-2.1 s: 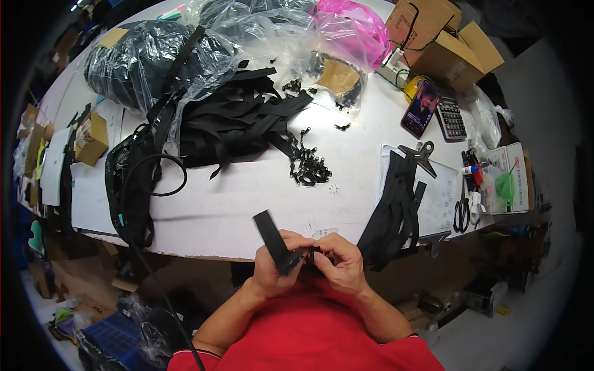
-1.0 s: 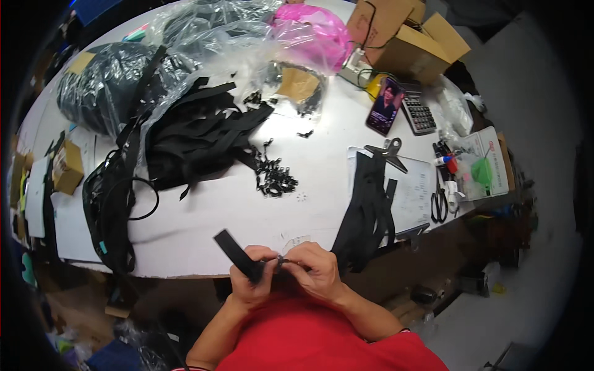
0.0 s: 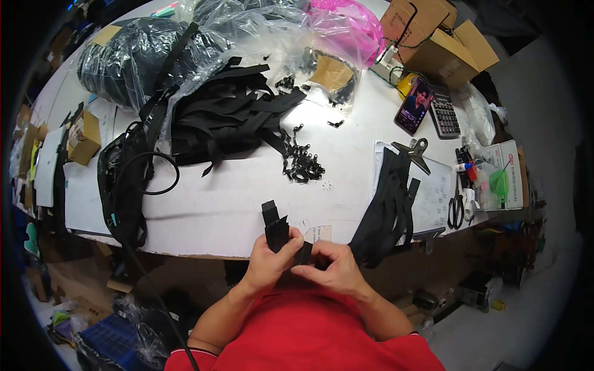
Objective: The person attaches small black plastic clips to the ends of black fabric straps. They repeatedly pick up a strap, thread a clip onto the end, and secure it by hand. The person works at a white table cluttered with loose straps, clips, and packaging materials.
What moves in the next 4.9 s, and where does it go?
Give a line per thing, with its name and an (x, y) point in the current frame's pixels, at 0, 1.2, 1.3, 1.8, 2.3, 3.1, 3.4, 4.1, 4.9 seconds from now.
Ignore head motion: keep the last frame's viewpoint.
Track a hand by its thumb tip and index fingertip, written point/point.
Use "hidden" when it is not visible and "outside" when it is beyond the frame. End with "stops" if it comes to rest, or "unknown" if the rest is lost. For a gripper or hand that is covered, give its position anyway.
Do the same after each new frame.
bunch of black fabric straps: (276, 232) (273, 246) (272, 253) (247, 235) (264, 233) (265, 242) stops
black fabric strap: hidden (295, 263) (298, 269) (284, 257) (290, 266) (303, 264) (299, 259) stops
small black clip: hidden hidden hidden hidden (318, 224) (306, 248) (305, 248) stops
left hand: (300, 240)/(301, 239) (303, 259)/(302, 246) (303, 261)/(302, 254) (284, 242)/(282, 241) (294, 243)/(295, 238) (300, 254)/(296, 243) (295, 248)/(298, 239) stops
right hand: (298, 271)/(304, 263) (315, 252)/(312, 242) (312, 254)/(311, 242) (309, 177)/(314, 178) (321, 215)/(315, 217) (311, 252)/(311, 243) (312, 256)/(314, 251) (304, 255)/(305, 250) (301, 253)/(306, 251)

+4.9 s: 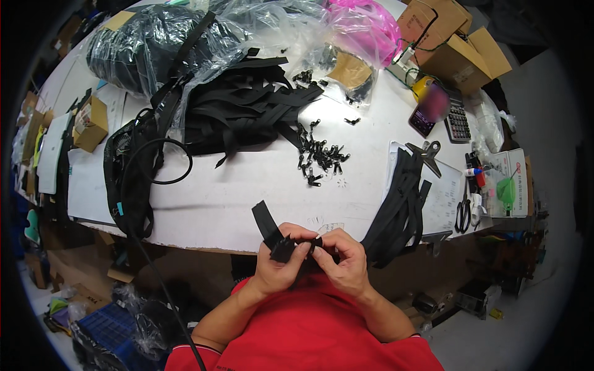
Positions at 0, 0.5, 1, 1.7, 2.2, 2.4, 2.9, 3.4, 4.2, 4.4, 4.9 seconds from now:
bunch of black fabric straps: (275, 237) (275, 238) (277, 253) (268, 244) (282, 228) (293, 221) (270, 227) (278, 245) (275, 233) (278, 230) (282, 239)
black fabric strap: (310, 258) (311, 257) (309, 257) (306, 260) (305, 260) (395, 203) hidden hidden hidden hidden hidden
black fabric strap: hidden hidden hidden hidden hidden hidden (317, 245) (310, 260) (311, 250) (316, 254) (323, 262)
small black clip: hidden hidden hidden hidden hidden hidden hidden hidden (346, 215) (342, 227) (332, 247)
left hand: (307, 243)/(313, 235) (307, 246)/(313, 237) (303, 248)/(307, 237) (304, 250)/(304, 241) (305, 240)/(307, 243) (307, 238)/(316, 220) (289, 227)/(305, 228) (312, 248)/(309, 242) (308, 243)/(310, 238) (315, 245)/(314, 236) (322, 253)/(321, 242)
right hand: (314, 250)/(319, 248) (315, 246)/(320, 247) (310, 248)/(313, 250) (311, 248)/(315, 245) (305, 270)/(314, 265) (385, 216)/(393, 210) (335, 232)/(335, 219) (319, 243)/(317, 235) (353, 217)/(348, 207) (347, 232)/(342, 218) (333, 256)/(336, 241)

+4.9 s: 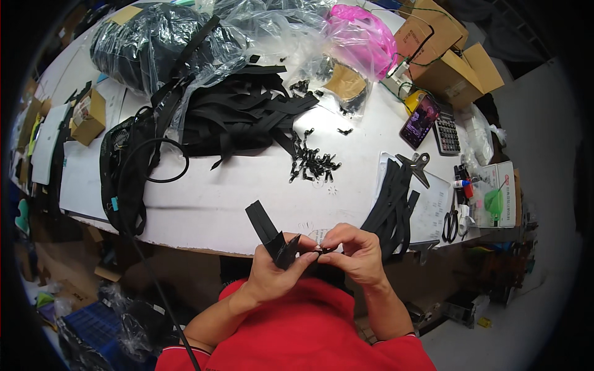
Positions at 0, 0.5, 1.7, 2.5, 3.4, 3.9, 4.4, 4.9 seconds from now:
bunch of black fabric straps: (274, 241) (271, 241) (273, 236) (274, 240) (260, 249) (283, 228) (282, 254) (244, 238)
black fabric strap: (313, 265) (313, 264) (306, 263) (307, 260) (302, 261) (336, 252) hidden hidden
black fabric strap: hidden hidden hidden hidden hidden hidden (329, 245) (298, 268)
small black clip: (322, 250) (315, 252) (312, 250) (312, 245) (305, 249) hidden hidden hidden
left hand: (312, 256)/(311, 246) (309, 257)/(306, 244) (302, 248)/(311, 242) (303, 248)/(310, 239) (296, 251)/(296, 247) (297, 241)/(310, 231) (299, 278)/(304, 263) (277, 255)/(271, 241)
right hand: (323, 260)/(326, 245) (319, 260)/(322, 249) (314, 255)/(313, 253) (310, 250)/(313, 249) (306, 251)/(311, 245) (338, 252)/(342, 247) (361, 216)/(366, 202) (320, 269)/(321, 261)

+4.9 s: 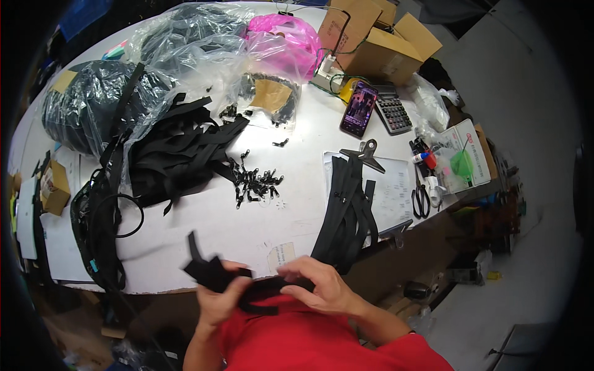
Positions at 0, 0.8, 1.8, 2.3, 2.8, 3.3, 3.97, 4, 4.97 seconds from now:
bunch of black fabric straps: (209, 271) (239, 278) (228, 265) (231, 268) (231, 267) (234, 268) (231, 273) (231, 273) (233, 266)
left hand: (244, 279)/(234, 268) (270, 282)/(266, 274) (263, 268)/(261, 261) (264, 271)/(261, 261) (260, 270)/(263, 259) (260, 271)/(268, 262) (261, 272)/(264, 262) (261, 272)/(264, 262) (260, 272)/(258, 272)
right hand: (286, 284)/(284, 276) (278, 276)/(272, 265) (278, 262)/(276, 253) (276, 271)/(273, 260) (276, 271)/(275, 269) (275, 276)/(274, 274) (270, 272)/(274, 270) (270, 272)/(274, 269) (267, 290)/(269, 282)

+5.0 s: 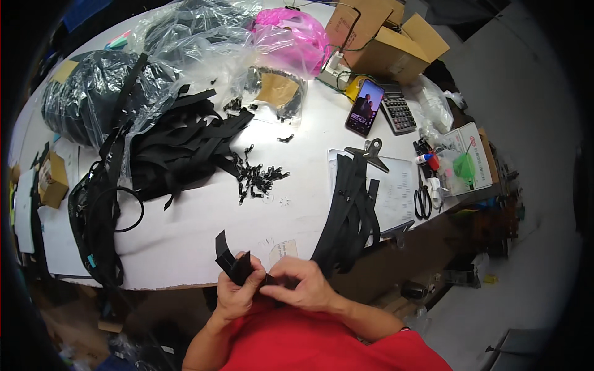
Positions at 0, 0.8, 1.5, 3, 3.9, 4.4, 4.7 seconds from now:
bunch of black fabric straps: (234, 264) (223, 256) (232, 262) (236, 270) (227, 258) (230, 263) (230, 263)
black fabric strap: hidden (275, 266) (275, 266) (264, 284) (261, 281) (269, 281) (270, 282)
small black clip: hidden hidden hidden hidden (283, 239) (272, 264) (272, 266)
left hand: (261, 271)/(259, 270) (242, 252)/(257, 245) (274, 272)/(269, 254) (260, 275)/(259, 268) (258, 268)/(258, 263) (265, 270)/(261, 260) (267, 270)/(264, 260)
right hand: (267, 289)/(270, 281) (287, 248)/(279, 237) (288, 260)/(282, 246) (271, 269)/(266, 261) (286, 236)/(278, 226) (278, 267)/(276, 258) (278, 269)/(276, 261)

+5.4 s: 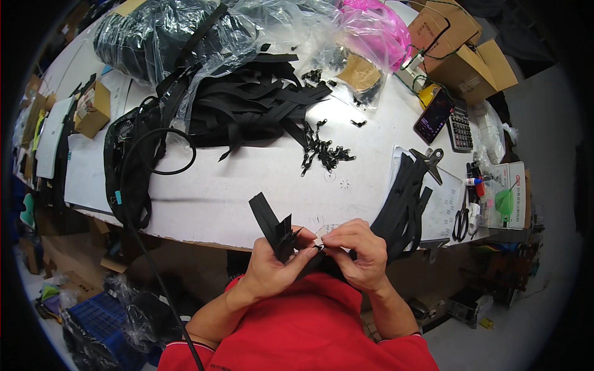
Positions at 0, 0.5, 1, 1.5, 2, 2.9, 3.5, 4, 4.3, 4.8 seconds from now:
bunch of black fabric straps: (277, 233) (276, 233) (275, 235) (272, 237) (271, 239) (260, 248) (269, 263) (273, 227) (286, 227) (280, 235)
small black clip: (320, 248) (319, 247) (317, 246) (313, 243) (316, 243) (310, 247) (312, 241) (314, 237) (318, 246) (314, 242)
left hand: (313, 250)/(311, 236) (308, 245)/(313, 235) (305, 246)/(314, 240) (304, 247)/(312, 238) (305, 248)/(312, 238) (300, 250)/(304, 242) (297, 252)/(306, 250) (305, 239)/(305, 234) (312, 244)/(314, 244) (309, 248)/(309, 246)
right hand: (327, 248)/(329, 241) (327, 262)/(329, 255) (320, 253)/(318, 250) (315, 251)/(316, 247) (313, 249)/(315, 248) (307, 253)/(311, 251) (314, 252)/(314, 245) (319, 236)/(321, 233) (322, 245)/(323, 240) (318, 250)/(320, 243)

